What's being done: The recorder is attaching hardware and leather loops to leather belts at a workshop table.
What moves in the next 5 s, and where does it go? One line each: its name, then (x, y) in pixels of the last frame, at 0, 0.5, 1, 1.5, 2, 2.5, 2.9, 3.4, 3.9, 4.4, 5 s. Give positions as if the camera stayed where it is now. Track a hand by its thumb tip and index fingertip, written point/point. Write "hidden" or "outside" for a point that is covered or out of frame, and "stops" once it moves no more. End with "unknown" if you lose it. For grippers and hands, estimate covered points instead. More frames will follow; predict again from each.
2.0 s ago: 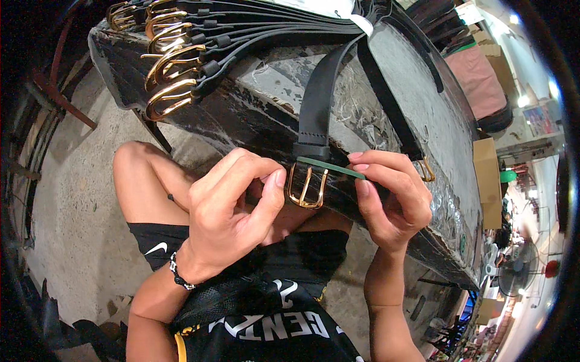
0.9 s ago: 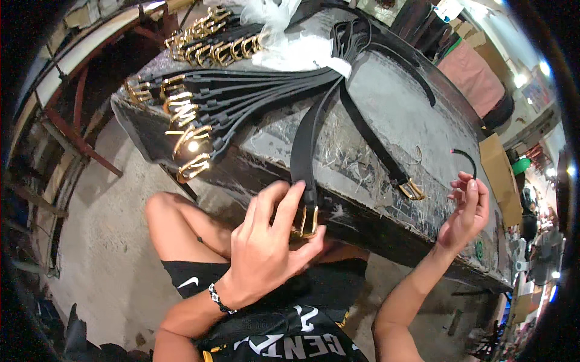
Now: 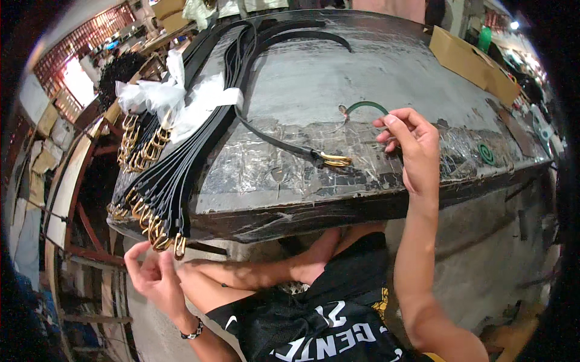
green mosquito coil piece: (371, 104) (368, 106) (332, 169) (320, 205) (299, 178) (292, 195) (291, 201) (290, 202) (271, 200) (270, 202) (282, 197)
black belt with gold buckle: (272, 141) (255, 137) (245, 182) (253, 178) (253, 175) (252, 175) (253, 175) (253, 175) (254, 172) stops
left hand: (162, 247)/(146, 244) (315, 182)/(331, 159) (254, 261)/(254, 250) (261, 234)/(248, 236) (267, 220)/(257, 217) (272, 232)/(254, 224) (264, 229)/(258, 227) (262, 229)/(257, 229) (259, 226)/(244, 218) unknown
right hand: (389, 117)/(383, 117) (385, 118)/(380, 120) (358, 162)/(352, 159) (332, 197)/(330, 189) (323, 187)/(320, 181) (312, 203)/(311, 195) (310, 205)/(310, 200) (309, 207)/(307, 203) (295, 206)/(293, 199) (291, 207)/(289, 203) (301, 206)/(302, 200)

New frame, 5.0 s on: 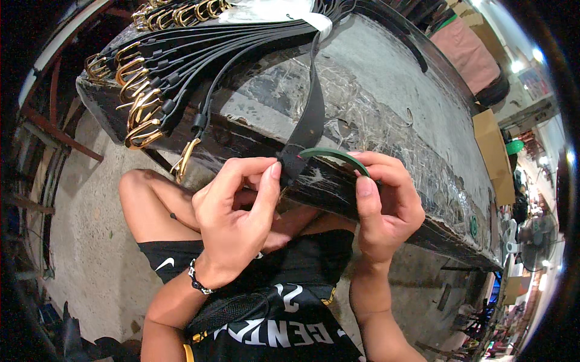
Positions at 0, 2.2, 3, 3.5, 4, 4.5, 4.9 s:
green mosquito coil piece: (340, 155) (309, 171) (378, 178) (371, 197) (317, 127) (298, 135) (296, 134)
black belt with gold buckle: (314, 107) (313, 112) (302, 101) (287, 102) (292, 95) stops
left hand: (276, 173)/(272, 162) (263, 184)/(264, 181) (264, 166)/(293, 196) (267, 173)/(252, 162) (269, 170)/(256, 143) (244, 159)/(250, 157) (242, 160)/(247, 159)
right hand: (357, 178)/(363, 172) (330, 189)/(337, 181) (407, 199)/(404, 192) (388, 189)/(389, 180) (344, 146)/(344, 137) (322, 149)/(324, 143) (317, 150)/(323, 143)

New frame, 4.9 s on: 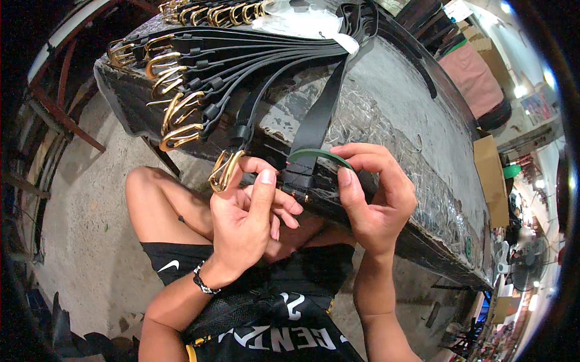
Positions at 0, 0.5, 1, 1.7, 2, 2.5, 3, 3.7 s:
green mosquito coil piece: (324, 154) (348, 162) (341, 163) (347, 161) (346, 163) (347, 167) (331, 180) (320, 186)
left hand: (270, 172)/(272, 171) (303, 183)/(285, 173) (302, 183)/(285, 173) (284, 177)/(288, 174) (282, 176)/(289, 174) (283, 180)/(286, 179) (279, 188)/(277, 184) (270, 188)/(273, 185)
right hand: (342, 171)/(349, 165) (367, 178)/(371, 174) (360, 179)/(365, 175) (365, 179)/(368, 173) (364, 179)/(367, 175) (365, 186)/(369, 178) (348, 193)/(355, 185) (338, 196)/(344, 188)

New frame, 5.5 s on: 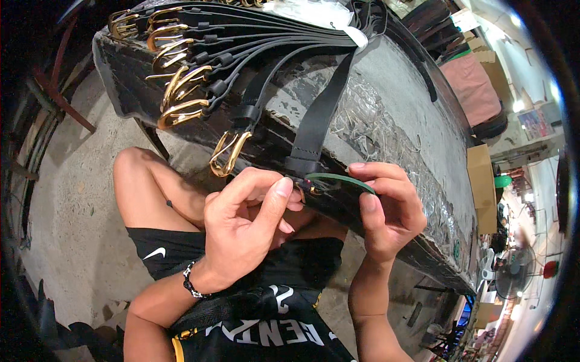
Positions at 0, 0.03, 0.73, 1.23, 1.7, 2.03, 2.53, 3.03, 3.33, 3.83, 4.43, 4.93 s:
green mosquito coil piece: (344, 178) (344, 178) (420, 160) (433, 154) (437, 156) (432, 158) (460, 228) (440, 232) stops
black belt with gold buckle: (323, 110) (322, 111) (318, 110) (308, 105) (311, 92) (310, 89) (265, 78) (253, 71) (249, 67) (274, 99) (343, 158) (317, 151)
tied bundle of black belts: (288, 34) (288, 34) (288, 34) (288, 34) (288, 34) (288, 34) (288, 34) (288, 34) (288, 34) (288, 34) (316, 64) (327, 84)
left hand: (286, 186)/(290, 185) (285, 186)/(289, 186) (241, 165)/(247, 164) (274, 162)/(288, 187) (258, 161)/(269, 188) (254, 155)/(272, 187) (210, 154)/(220, 167) (215, 170)/(217, 176) (190, 166)/(193, 171) (142, 147)/(150, 153) (170, 21)/(170, 12) (222, 77)/(240, 71)
right hand: (360, 193)/(368, 183) (360, 193)/(368, 183) (429, 186)/(429, 178) (434, 173)/(430, 168) (428, 170)/(424, 168) (422, 167)/(417, 167) (452, 227)/(448, 219) (433, 232)/(436, 220) (440, 236)/(443, 223) (455, 236)/(459, 223) (336, 131)/(356, 149) (286, 110)/(313, 138)

